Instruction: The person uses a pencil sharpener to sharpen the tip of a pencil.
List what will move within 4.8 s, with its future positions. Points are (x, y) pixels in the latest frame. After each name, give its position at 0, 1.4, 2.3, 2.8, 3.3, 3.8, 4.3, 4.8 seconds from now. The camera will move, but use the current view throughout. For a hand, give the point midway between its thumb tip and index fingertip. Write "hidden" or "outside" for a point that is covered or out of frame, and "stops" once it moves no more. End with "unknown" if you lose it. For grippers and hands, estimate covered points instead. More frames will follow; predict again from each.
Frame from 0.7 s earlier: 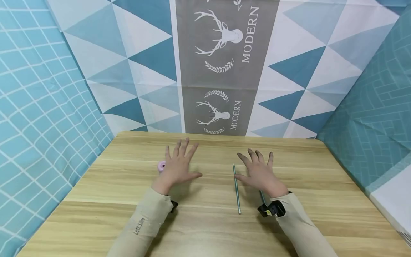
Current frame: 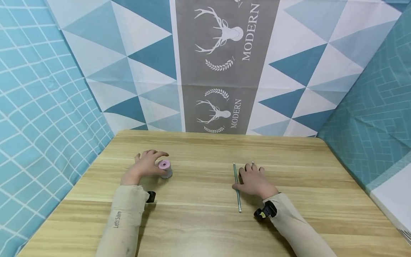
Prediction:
lavender and pink pencil sharpener: (166, 169) (177, 156) (204, 167) (207, 168) (206, 170) (206, 171) (206, 172) (207, 174)
teal striped pencil: (237, 188) (240, 157) (237, 164) (236, 165) (235, 170) (234, 172) (234, 174) (235, 179)
left hand: (163, 165) (177, 156) (202, 161) (205, 162) (206, 166) (205, 167) (205, 169) (207, 171)
right hand: (234, 183) (242, 168) (239, 166) (237, 169) (233, 174) (229, 175) (230, 175) (230, 181)

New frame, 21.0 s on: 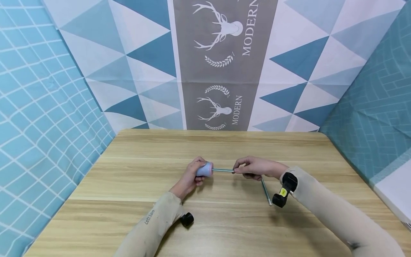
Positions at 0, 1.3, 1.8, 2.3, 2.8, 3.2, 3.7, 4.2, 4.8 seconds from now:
right hand: (232, 174) (229, 173) (230, 172) (231, 172) (229, 165) (235, 165) (233, 168) (230, 171) (232, 174)

